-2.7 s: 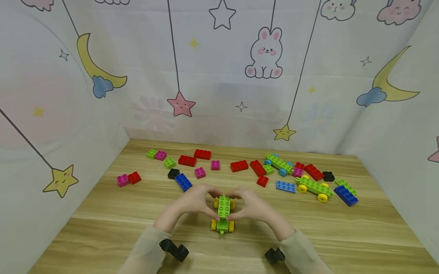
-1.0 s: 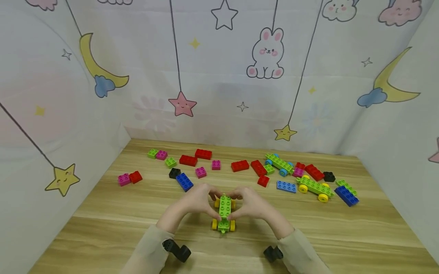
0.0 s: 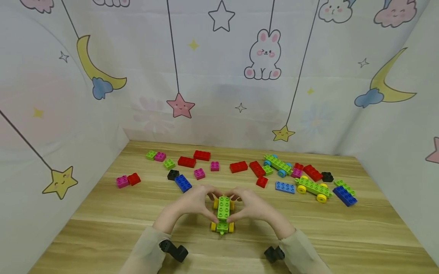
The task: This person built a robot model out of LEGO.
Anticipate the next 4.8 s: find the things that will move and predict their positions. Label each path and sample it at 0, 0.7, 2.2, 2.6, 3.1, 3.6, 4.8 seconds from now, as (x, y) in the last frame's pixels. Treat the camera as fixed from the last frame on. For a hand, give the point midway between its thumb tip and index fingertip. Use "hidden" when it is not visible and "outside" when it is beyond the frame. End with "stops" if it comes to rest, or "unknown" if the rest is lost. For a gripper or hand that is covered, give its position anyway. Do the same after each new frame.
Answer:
small red square brick: (261, 182) (261, 182) (262, 181) (262, 181) (262, 182) (248, 177) (225, 196)
right hand: (221, 205) (254, 177) (258, 180) (258, 181) (258, 181) (245, 177) (221, 195)

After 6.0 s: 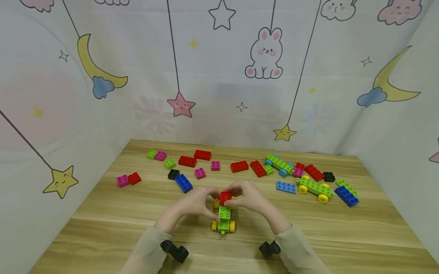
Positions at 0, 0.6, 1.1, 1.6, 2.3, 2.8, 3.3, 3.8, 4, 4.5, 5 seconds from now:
left hand: (219, 207) (217, 196) stops

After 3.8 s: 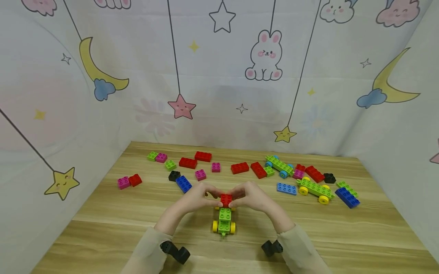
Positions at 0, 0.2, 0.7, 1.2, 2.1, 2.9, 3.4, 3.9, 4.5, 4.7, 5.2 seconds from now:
green toy car with yellow wheels and green brick: (225, 215) (225, 216) (225, 216) (225, 215) (223, 215) (208, 209) (199, 206) stops
small red square brick: (226, 200) (226, 200) (226, 200) (226, 199) (224, 200) (209, 194) (200, 191) stops
left hand: (221, 198) (221, 198) (221, 198) (221, 199) (219, 199) (205, 194) (196, 190) (194, 191) (194, 190) (195, 188) (198, 188)
right hand: (223, 198) (223, 198) (223, 199) (223, 199) (221, 199) (206, 193) (198, 189) (195, 189) (196, 188) (200, 188) (235, 180)

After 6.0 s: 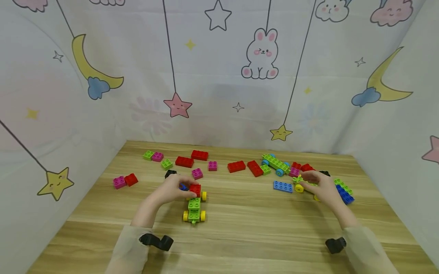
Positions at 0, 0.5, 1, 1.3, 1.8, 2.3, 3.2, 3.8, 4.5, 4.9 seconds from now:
green car base with yellow wheels: (309, 186) (309, 186) (310, 187) (310, 187) (310, 187) (310, 183) (274, 185) (254, 200) (254, 206) (254, 206)
left hand: (195, 188) (195, 189) (195, 189) (195, 188) (195, 189) (195, 189) (195, 189) (199, 183) (222, 198) (230, 207)
right hand: (295, 177) (303, 178) (303, 182) (302, 183) (302, 183) (303, 179) (268, 182) (249, 194) (247, 200) (247, 201)

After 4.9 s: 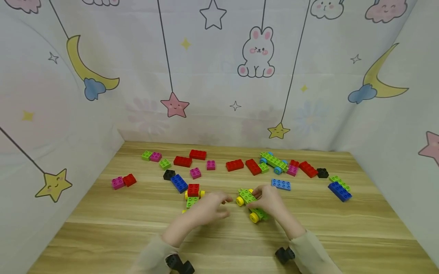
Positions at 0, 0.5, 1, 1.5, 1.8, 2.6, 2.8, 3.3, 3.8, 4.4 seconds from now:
left hand: (228, 205) (235, 200) (240, 199) (243, 202) stops
right hand: (245, 199) (251, 187) (254, 195) (251, 198) (251, 200) (251, 203) (252, 203) (252, 202) (273, 181) (289, 168)

